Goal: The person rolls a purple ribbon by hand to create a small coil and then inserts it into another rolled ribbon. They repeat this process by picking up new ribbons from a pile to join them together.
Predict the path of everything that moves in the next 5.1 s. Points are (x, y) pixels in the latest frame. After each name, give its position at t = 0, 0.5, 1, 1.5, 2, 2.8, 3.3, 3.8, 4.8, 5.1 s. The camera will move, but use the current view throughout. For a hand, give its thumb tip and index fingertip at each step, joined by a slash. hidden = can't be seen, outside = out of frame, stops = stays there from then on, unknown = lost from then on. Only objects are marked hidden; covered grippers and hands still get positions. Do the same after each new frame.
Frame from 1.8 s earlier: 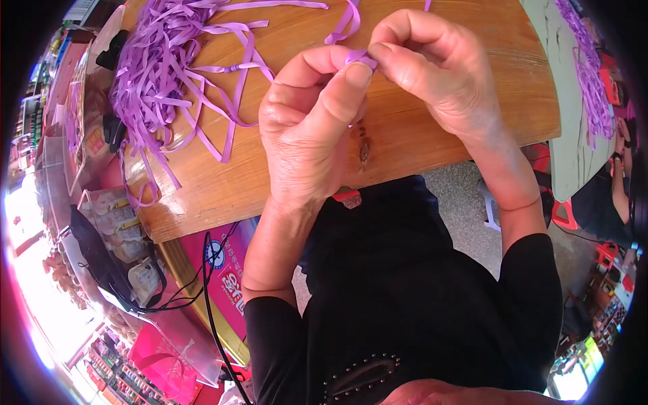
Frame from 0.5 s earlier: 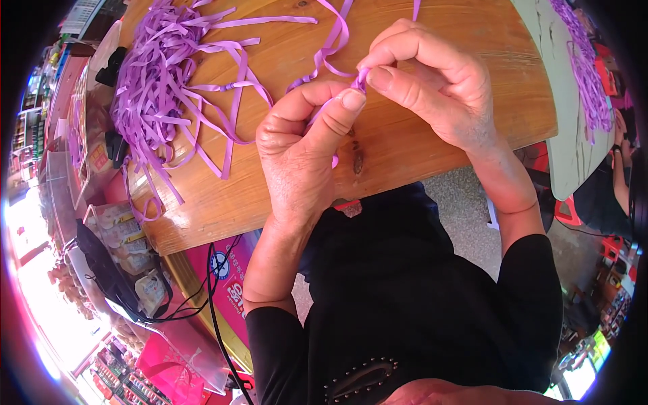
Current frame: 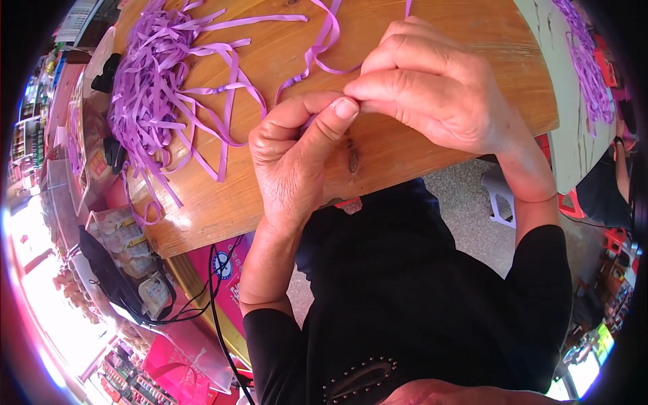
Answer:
purple ribbon with clasp beads: (296, 81) (298, 80) (298, 79) (299, 78) (309, 72) (290, 89) (335, 95) (306, 72) (358, 86) (357, 86)
left hand: (344, 104)/(345, 97) (330, 114)/(325, 112) (341, 121)/(337, 116) (276, 122)/(280, 119) (235, 119)/(256, 88) (61, 236)/(67, 226) (296, 75)/(276, 34) (223, 103)/(213, 82) (344, 85)/(350, 82) (339, 90)/(346, 86)
right hand: (377, 112)/(353, 83) (410, 77)/(406, 56) (379, 117)/(377, 98) (401, 70)/(398, 54) (322, 193)/(293, 149) (404, 71)/(390, 56) (365, 74)/(350, 59) (414, 58)/(403, 45) (397, 87)/(381, 44) (392, 92)/(378, 67)

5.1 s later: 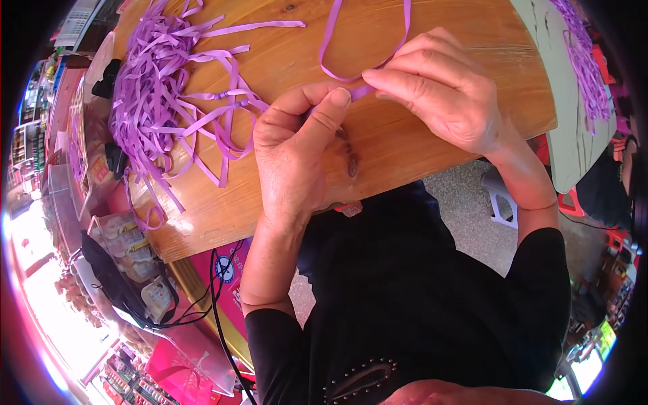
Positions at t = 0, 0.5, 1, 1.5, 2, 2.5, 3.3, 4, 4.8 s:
purple ribbon with clasp beads: (356, 93) (371, 101) (326, 106) (332, 119) (347, 110) (343, 104) (330, 103) (335, 112) (346, 112)
left hand: (339, 97)/(345, 93) (349, 90)/(345, 81) (348, 97)/(343, 88) (363, 102)/(357, 97) (348, 105)/(347, 104) (349, 109)/(344, 103) (333, 119)/(327, 109) (342, 122)/(339, 107) (333, 123)/(347, 122)
right hand: (391, 98)/(377, 74) (398, 115)/(389, 106) (371, 105)/(343, 77) (377, 110)/(366, 83) (372, 102)/(351, 89) (377, 98)/(361, 68) (352, 101)/(344, 97) (368, 103)/(365, 97) (367, 105)/(360, 96)

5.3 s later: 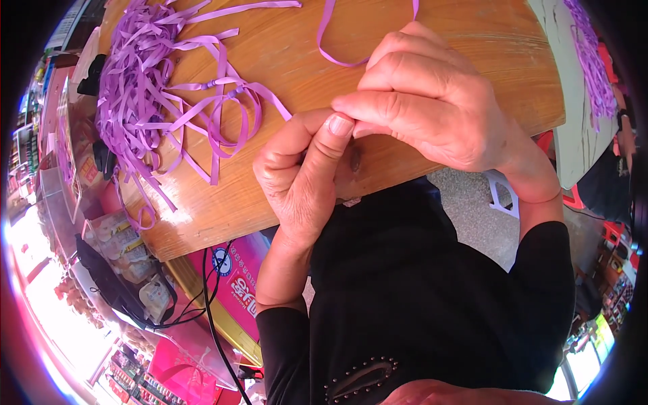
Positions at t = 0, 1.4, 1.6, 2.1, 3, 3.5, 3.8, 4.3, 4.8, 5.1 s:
purple ribbon with clasp beads: (278, 106) (306, 131) (303, 138) (332, 118) (259, 73) (326, 110) (267, 181) (264, 187) (283, 170) (295, 172)
left hand: (334, 117)/(349, 122) (299, 142)/(291, 125) (323, 141)/(308, 118) (244, 161)/(236, 149) (97, 236)/(95, 220) (154, 174)/(174, 149) (234, 163)/(236, 137) (282, 168)/(272, 155) (306, 161)/(288, 147) (315, 161)/(294, 150)
right hand: (374, 136)/(353, 103) (443, 35)/outside (350, 148)/(307, 94) (400, 101)/(397, 79) (557, 36)/(550, 19) (541, 9)/outside (394, 86)/(372, 40) (323, 143)/(294, 131) (325, 146)/(310, 134) (329, 151)/(320, 136)

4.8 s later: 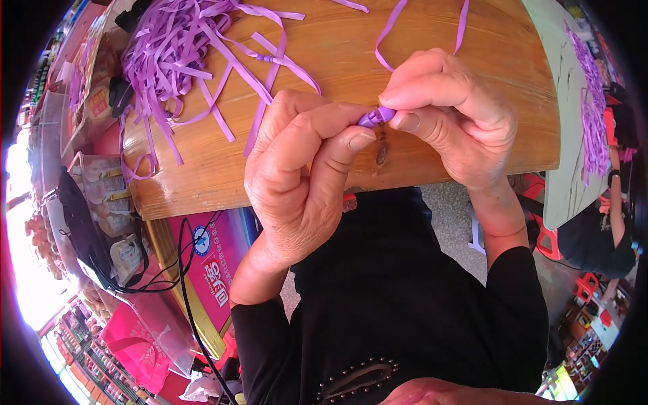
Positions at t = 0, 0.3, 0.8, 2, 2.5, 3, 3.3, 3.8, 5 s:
purple ribbon with clasp beads: (375, 117) (379, 125) (389, 136) (434, 16) outside (457, 2) stops
purple ribbon with clasp beads: (266, 59) (266, 59) (266, 59) (266, 59) (266, 59) (266, 59) (250, 26) (322, 21) (310, 91)
purple ribbon loop: (420, 32) (420, 32) (420, 32) (428, 27) (444, 1) (455, 1) stops
left hand: (368, 130)/(361, 111) (375, 133)/(368, 114) (371, 139)/(363, 123) (315, 60)/(304, 37) (301, 68)/(291, 46) (182, 74)/(180, 62) (188, 70)/(184, 59) (327, 34)/outside (290, 96)/(268, 40)
right hand: (392, 120)/(390, 103) (393, 125)/(395, 109) (398, 141)/(403, 121) outside outside (264, 65)/(262, 47) (270, 31)/(272, 30) (355, 4)/outside (330, 103)/(315, 79)

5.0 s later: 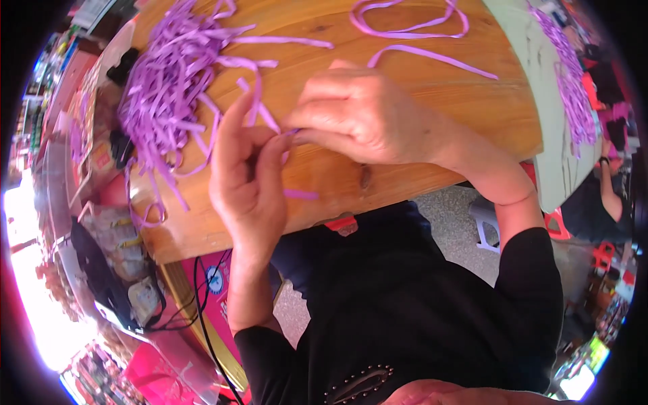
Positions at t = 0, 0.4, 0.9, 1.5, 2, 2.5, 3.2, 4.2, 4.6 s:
purple ribbon with clasp beads: (294, 133) (282, 132) (326, 86) (354, 43) (368, 70) (362, 51) (341, 60) (351, 55) (364, 71)
left hand: (278, 139)/(251, 93) (255, 137)/(234, 101) (213, 133)/(213, 125) (338, 69)/(332, 48) (342, 72)/(344, 68) (310, 41)/(314, 41) (307, 49)/(310, 44) (380, 81)/(379, 85) (380, 81)/(381, 80)
right hand: (311, 141)/(295, 122) (312, 137)/(294, 121) (392, 91)/(388, 75) (379, 103)/(390, 91) (416, 89)/(421, 84) (427, 74)/(425, 67) (369, 46)/(363, 38) (423, 52)/(407, 28) (412, 77)/(402, 63)

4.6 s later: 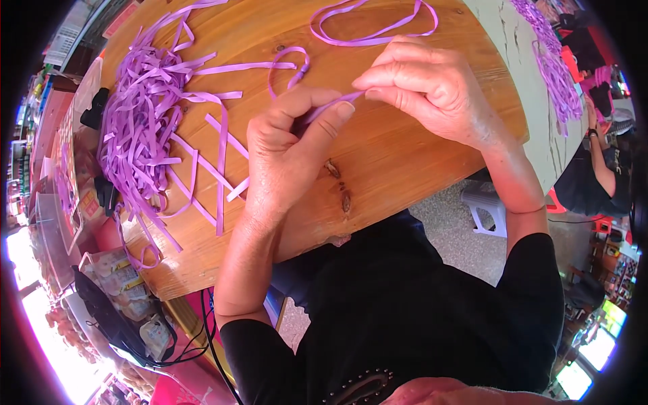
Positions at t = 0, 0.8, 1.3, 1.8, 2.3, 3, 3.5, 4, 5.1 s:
purple ribbon with clasp beads: (324, 101) (329, 83) (324, 92) (326, 100) (330, 116) (334, 94) (331, 93) (332, 95) (330, 105)
left hand: (344, 107)/(345, 105) (333, 99)/(331, 87) (335, 104)/(334, 95) (334, 108)/(333, 103) (339, 114)/(337, 115) (341, 106)/(338, 98) (329, 103)/(333, 94) (332, 106)/(334, 97) (338, 110)/(339, 102)
right hand: (378, 96)/(364, 83) (354, 98)/(328, 81) (351, 103)/(337, 84) (362, 108)/(343, 90) (368, 124)/(347, 106) (357, 99)/(354, 95) (355, 96)/(349, 79) (358, 100)/(356, 93) (369, 80)/(363, 65)

